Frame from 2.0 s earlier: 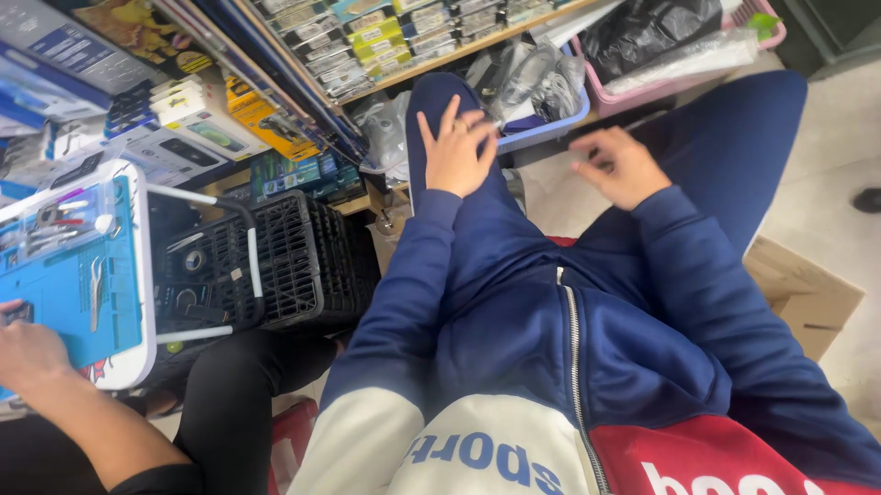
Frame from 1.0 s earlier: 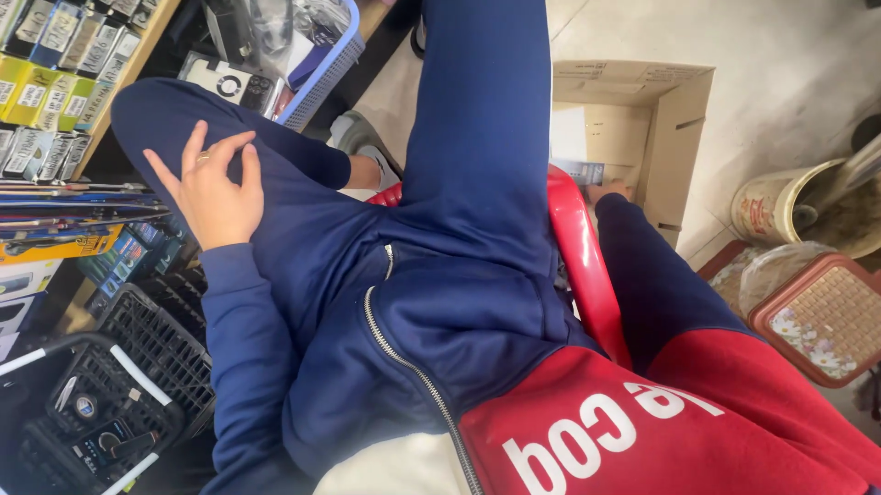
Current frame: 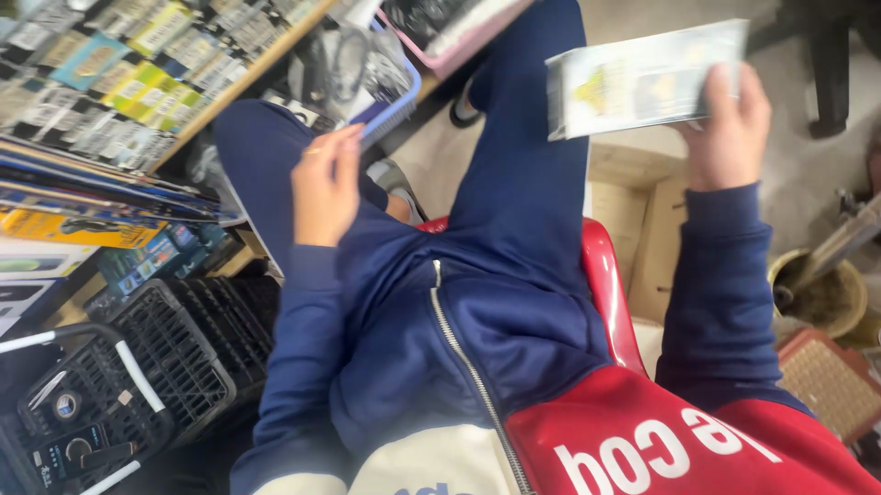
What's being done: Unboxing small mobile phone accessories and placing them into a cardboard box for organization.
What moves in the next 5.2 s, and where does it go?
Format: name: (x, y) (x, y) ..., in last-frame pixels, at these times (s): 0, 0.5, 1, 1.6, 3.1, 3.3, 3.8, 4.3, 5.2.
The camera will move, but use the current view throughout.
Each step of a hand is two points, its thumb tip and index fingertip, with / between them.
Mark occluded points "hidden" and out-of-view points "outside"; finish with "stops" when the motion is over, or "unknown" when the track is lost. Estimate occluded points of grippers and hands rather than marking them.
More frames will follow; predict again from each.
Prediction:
printed screen protector retail package: (647, 78) (427, 104) (398, 119) (441, 87) hidden hidden hidden hidden hidden
white paper sleeve: hidden hidden hidden (370, 152) (395, 179) (393, 176) (413, 142) (409, 179) (405, 173)
white paper sleeve: hidden hidden hidden hidden hidden hidden (384, 186) (390, 201) (401, 228)
left hand: (351, 145)/(360, 132) (370, 146)/(360, 120) (372, 145)/(391, 140) (385, 151)/(389, 130) (386, 152)/(386, 142) (388, 148)/(381, 145) (364, 149)/(342, 120) (395, 150)/(406, 151) (389, 146)/(400, 148)
right hand: (710, 70)/(698, 66) (463, 56)/(463, 38) (422, 85)/(425, 33) (482, 48)/(492, 31) (619, 110)/(625, 111) (478, 68)/(476, 66) (423, 104)/(427, 84) (411, 120)/(415, 126) (444, 71)/(443, 86)

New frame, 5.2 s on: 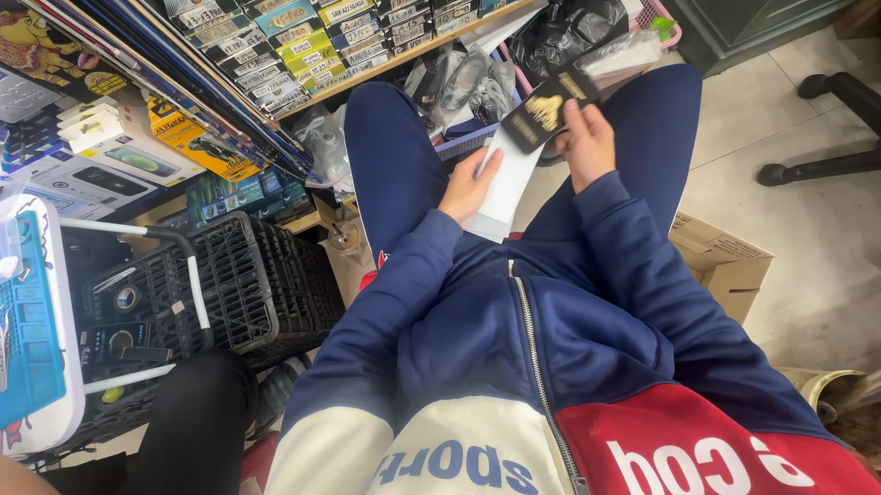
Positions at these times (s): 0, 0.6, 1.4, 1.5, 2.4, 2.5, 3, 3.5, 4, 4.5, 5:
white paper sleeve: (507, 179) (494, 178) (503, 185) (503, 186) (496, 182) (499, 180) (488, 175) (498, 184) stops
black screen protector with gold logo: (549, 109) (515, 109) (532, 125) (535, 125) (519, 115) (521, 118) (502, 105) (526, 120) (529, 123) (525, 121) (520, 117)
left hand: (503, 150)/(507, 156) (489, 146)/(489, 162) (501, 152)/(503, 165) (504, 152)/(505, 166) (488, 146)/(495, 154) (491, 148)/(501, 146) (478, 143)/(486, 148) (494, 151)/(499, 162) (498, 153)/(501, 167) (493, 150)/(500, 160) (489, 147)/(495, 159)
right hand: (573, 101)/(566, 114) (504, 153)/(485, 134) (528, 120)/(529, 95) (548, 111)/(561, 77) (515, 132)/(513, 107) (538, 114)/(552, 79) (508, 147)/(494, 135) (496, 157)/(487, 136) (513, 141)/(506, 112) (527, 127)/(539, 90) (537, 118)/(557, 81)

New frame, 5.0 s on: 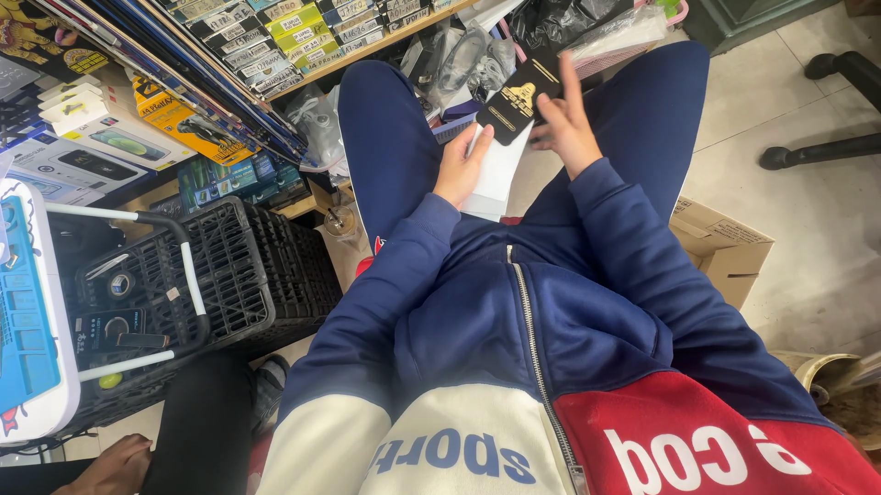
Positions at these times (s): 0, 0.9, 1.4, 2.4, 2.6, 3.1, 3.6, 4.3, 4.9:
white paper sleeve: (497, 165) (498, 169) (505, 167) (500, 167) (501, 168) (496, 166) (723, 101) (661, 281) (665, 290)
white paper sleeve: (483, 206) (483, 208) (483, 208) hidden hidden hidden (488, 163) (495, 167) (496, 166)
right hand: (539, 97)/(561, 57) (508, 133)/(491, 111) (542, 97)/(541, 99) (543, 97)/(539, 94) (545, 99)/(557, 71) (511, 127)/(515, 132) (773, 107)/(782, 103) (658, 291)/(661, 289) (666, 301)/(664, 295)

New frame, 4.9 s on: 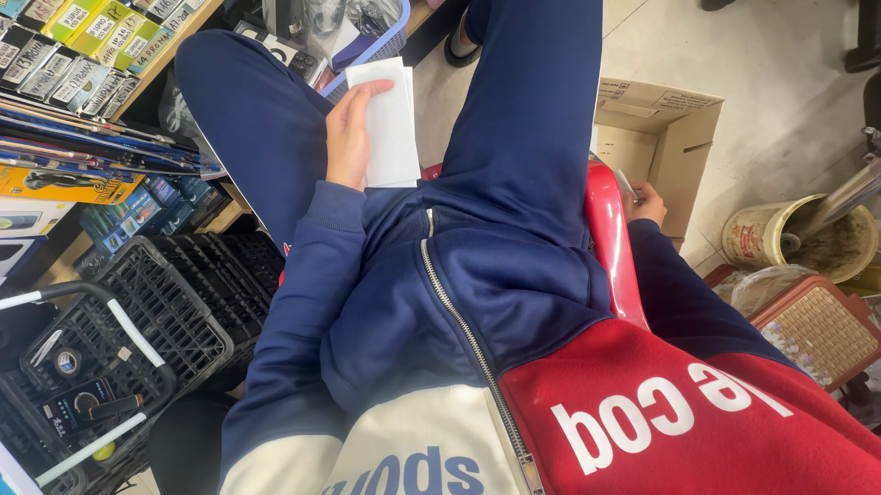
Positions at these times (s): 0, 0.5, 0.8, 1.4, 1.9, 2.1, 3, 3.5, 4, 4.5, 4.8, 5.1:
white paper sleeve: (625, 186) (632, 172) (621, 165) hidden hidden hidden hidden hidden hidden hidden hidden hidden
white paper sleeve: (385, 125) (386, 125) (384, 125) (384, 123) (390, 93) (394, 102) (389, 114) (396, 116) (395, 107) (381, 109) (377, 109) (370, 109)
black screen protector with gold logo: hidden hidden hidden hidden hidden hidden hidden hidden (407, 8) (403, 34) (392, 43) (369, 41)
left hand: (364, 91)/(393, 87) (364, 92)/(392, 88) (365, 102)/(385, 83) (376, 99)/(362, 72) (372, 88)/(375, 75) (369, 93)/(372, 70) (386, 96)/(397, 121) (393, 97)/(398, 123) (384, 92)/(394, 117) (366, 90)/(387, 91) (362, 89)/(380, 84) (353, 87)/(371, 95)
right hand: (630, 196)/(626, 190) (645, 192)/(651, 176) (661, 102)/(665, 92) (399, 39)/(401, 40) (411, 35)/(406, 27) (406, 51)/(395, 36) (391, 64)/(393, 54) (404, 53)/(403, 58) (412, 17)/(413, 17) (424, 7)/(423, 17) (413, 20)/outside (374, 80)/(351, 54)

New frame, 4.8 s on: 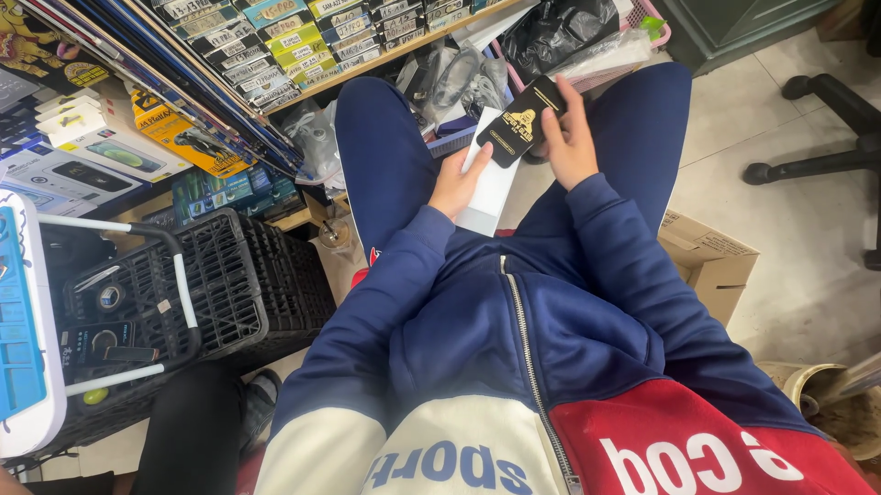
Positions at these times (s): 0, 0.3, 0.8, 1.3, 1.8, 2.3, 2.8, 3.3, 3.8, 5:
black screen protector with gold logo: (522, 122) (513, 115) (522, 120) (524, 122) (517, 119) (509, 115) (501, 109) (513, 120) (520, 126) (499, 108)
left hand: (489, 147)/(499, 149) (482, 143)/(490, 154) (492, 143)/(495, 161) (489, 147)/(498, 154) (484, 144)/(492, 158) (482, 137)/(487, 159) (475, 137)/(483, 156) (483, 143)/(494, 152) (488, 147)/(497, 156) (471, 138)/(482, 147)
right hand: (546, 112)/(559, 78) (508, 142)/(492, 120) (496, 145)/(485, 125) (504, 148)/(485, 129) (498, 157)/(480, 134) (500, 149)/(488, 130) (497, 161)/(483, 138) (536, 115)/(546, 80) (524, 124)/(525, 92) (503, 149)/(486, 141)

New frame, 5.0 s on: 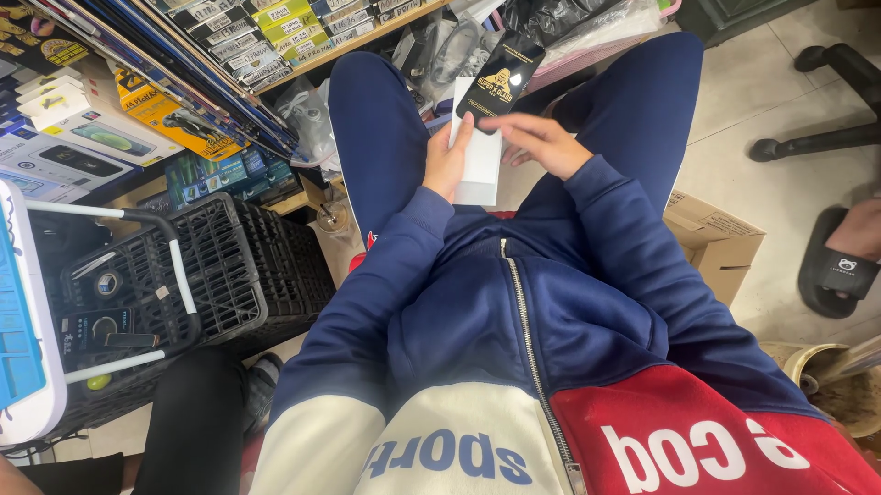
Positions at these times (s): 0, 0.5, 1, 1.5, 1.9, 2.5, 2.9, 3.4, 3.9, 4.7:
white paper sleeve: (479, 140) (487, 151) (493, 150) (490, 161) (497, 167) (497, 168) (488, 162) (699, 93) (667, 268) hidden
white paper sleeve: (475, 194) (476, 204) (478, 204) hidden hidden hidden hidden (487, 161) stops
black screen protector with gold logo: (500, 83) (521, 100) (527, 97) (538, 97) (546, 75) (527, 102) hidden hidden hidden hidden
left hand: (471, 115)/(482, 125) (493, 123)/(495, 145) (496, 133)/(501, 129) (486, 126)/(498, 132) (496, 133)/(506, 142) (499, 134)/(509, 145) (484, 122)/(494, 137) (482, 125)/(502, 127) (486, 128)/(507, 133) (490, 145)/(492, 108)
right hand: (504, 127)/(486, 119) (494, 131)/(482, 108) (539, 91)/(532, 87) (548, 87)/(544, 94) (560, 76)/(551, 68) (539, 95)/(553, 64) (506, 130)/(506, 122) (755, 92)/(776, 87) (687, 279)/(692, 275) (716, 155)/(731, 142)

